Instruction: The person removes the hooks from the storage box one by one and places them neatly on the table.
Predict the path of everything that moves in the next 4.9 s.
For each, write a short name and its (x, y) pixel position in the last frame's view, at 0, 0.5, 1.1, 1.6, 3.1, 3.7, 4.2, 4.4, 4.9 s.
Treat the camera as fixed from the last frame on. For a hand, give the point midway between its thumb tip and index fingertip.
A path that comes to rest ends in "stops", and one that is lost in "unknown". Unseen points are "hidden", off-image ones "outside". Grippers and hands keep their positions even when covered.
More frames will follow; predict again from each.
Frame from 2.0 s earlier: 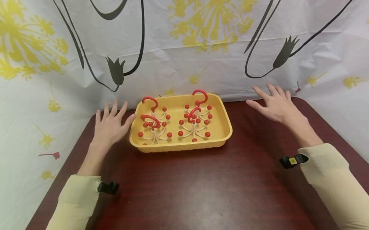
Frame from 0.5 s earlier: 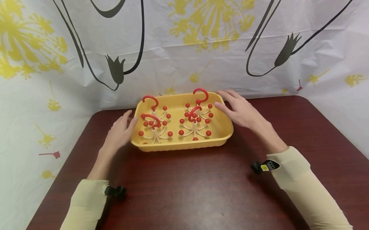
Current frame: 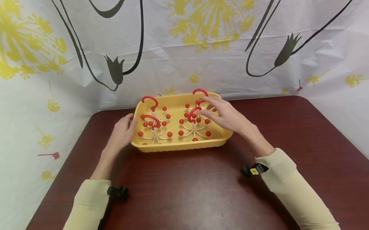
red and cream multi-prong hook: (194, 125) (194, 125) (194, 124) (194, 120) (229, 105) (244, 100) (246, 102) (244, 103) (244, 105)
right hand: (203, 106) (199, 110) (201, 109) (203, 103) (246, 82) (260, 79) (261, 82) (259, 85) (257, 89)

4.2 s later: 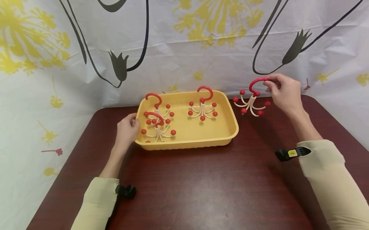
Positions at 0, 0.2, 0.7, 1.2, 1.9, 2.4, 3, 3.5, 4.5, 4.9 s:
right hand: (268, 80) (266, 83) (264, 87) (263, 87) (261, 82) (245, 83) (229, 86) (217, 87) (209, 94) (210, 93)

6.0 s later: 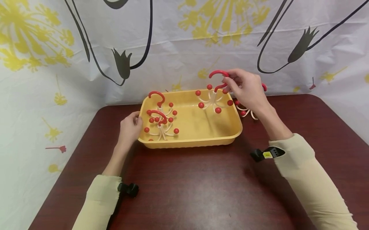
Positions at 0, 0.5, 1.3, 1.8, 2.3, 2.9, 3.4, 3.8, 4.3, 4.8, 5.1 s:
red and cream multi-prong hook: (214, 95) (228, 90) (263, 80) (283, 77) (294, 80) (298, 90) (296, 98) (294, 102) stops
right hand: (226, 77) (244, 69) (288, 51) (312, 46) (321, 51) (323, 68) (318, 79) (316, 85) (315, 87) (318, 84) (318, 83)

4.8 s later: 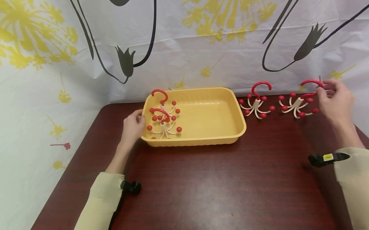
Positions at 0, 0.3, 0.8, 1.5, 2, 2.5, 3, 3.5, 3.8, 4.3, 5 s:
right hand: (325, 83) (325, 82) (311, 76) (271, 77) (240, 85) (212, 95) (190, 103) (174, 111) (167, 115) (165, 118) (167, 112)

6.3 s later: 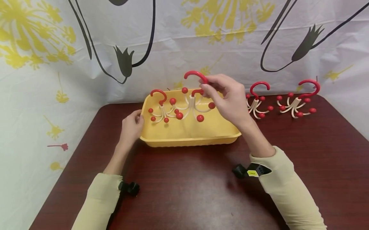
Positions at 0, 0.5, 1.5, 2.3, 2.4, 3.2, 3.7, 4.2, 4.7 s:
red and cream multi-prong hook: (192, 100) (209, 96) (246, 98) (276, 104) (281, 106) (309, 113) (315, 119) (315, 124) (316, 126)
right hand: (205, 85) (223, 80) (268, 80) (300, 85) (305, 86) (337, 91) (344, 98) (341, 106) (342, 108)

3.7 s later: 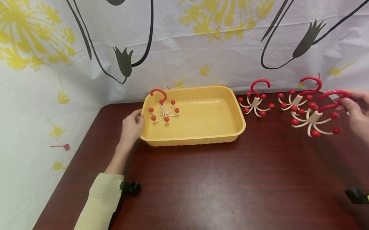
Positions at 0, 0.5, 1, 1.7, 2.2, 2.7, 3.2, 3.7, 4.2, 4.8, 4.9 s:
red and cream multi-prong hook: (315, 116) (316, 122) stops
right hand: (346, 95) (343, 103) (344, 105) (351, 99) (354, 89) (329, 89) (293, 92) (268, 91) (246, 90) (220, 90) (216, 91)

